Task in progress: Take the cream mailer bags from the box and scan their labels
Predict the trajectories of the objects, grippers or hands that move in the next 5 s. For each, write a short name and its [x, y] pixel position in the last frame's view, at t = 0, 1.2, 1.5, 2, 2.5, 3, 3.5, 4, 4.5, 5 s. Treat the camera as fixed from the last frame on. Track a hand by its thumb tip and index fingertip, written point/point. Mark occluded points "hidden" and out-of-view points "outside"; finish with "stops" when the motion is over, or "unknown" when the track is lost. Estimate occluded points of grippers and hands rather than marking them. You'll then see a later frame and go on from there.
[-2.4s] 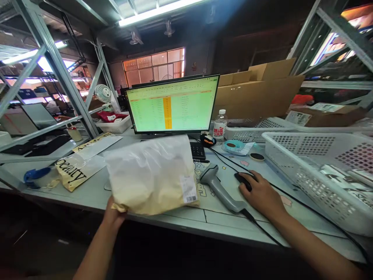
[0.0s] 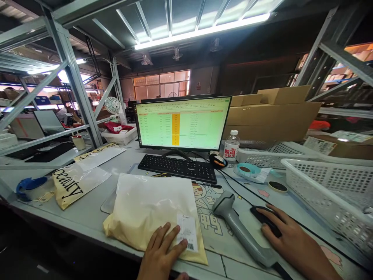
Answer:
gray handheld barcode scanner: [240, 230] [233, 218] [230, 215] [252, 240] [237, 265] [231, 221] [236, 238] stops
black computer mouse: [266, 220] [279, 234] [279, 234] [279, 234] [279, 234] [279, 234] [264, 220] [267, 221] stops
left hand: [179, 268]/[186, 241] [176, 273]/[182, 243] [176, 271]/[179, 249] [176, 270]/[177, 258] [175, 270]/[175, 260] [176, 272]/[175, 263] [174, 270]/[174, 264] [164, 262]/[168, 250] [130, 236]/[150, 216] [124, 234]/[145, 219]
right hand: [261, 222]/[253, 210] [232, 228]/[235, 211] [233, 225]/[234, 209] [271, 272]/[265, 259] outside/[246, 253] [231, 231]/[230, 215] [254, 218]/[253, 205] [262, 221]/[257, 206] stops

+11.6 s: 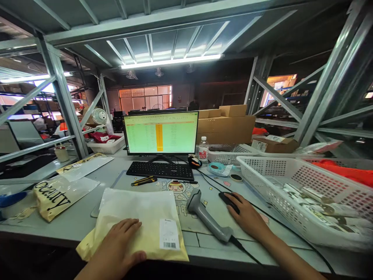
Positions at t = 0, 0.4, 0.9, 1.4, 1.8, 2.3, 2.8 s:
left hand: [139, 251]/[141, 223] [160, 191]/[157, 185] [182, 184]/[180, 174] [185, 182]/[181, 174] [162, 183]/[159, 174] unknown

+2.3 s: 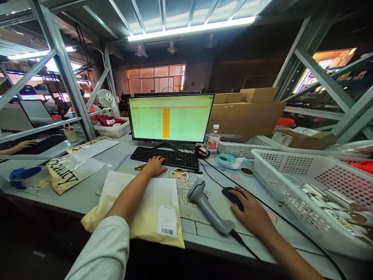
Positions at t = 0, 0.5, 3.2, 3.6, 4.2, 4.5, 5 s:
cream mailer bag with beauty print: [72, 172] [72, 172] hidden [139, 193] [137, 193] [136, 195] [137, 199]
black computer mouse: [233, 198] [234, 198] [228, 192] [232, 198] stops

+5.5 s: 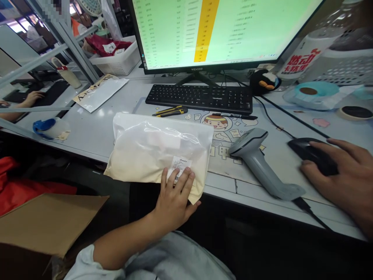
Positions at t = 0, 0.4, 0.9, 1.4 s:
left hand: [199, 200]/[194, 174] [200, 197]/[197, 171] [190, 189]/[194, 192] [186, 192]/[197, 191]

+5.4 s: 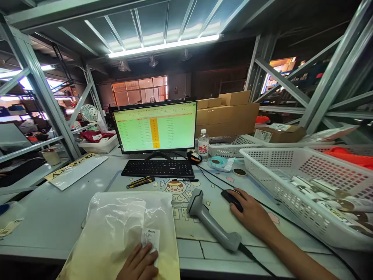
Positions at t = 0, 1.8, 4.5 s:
cream mailer bag with beauty print: [125, 241] [128, 234] [128, 234]
left hand: [154, 273]/[152, 272] [146, 260]/[150, 266] unknown

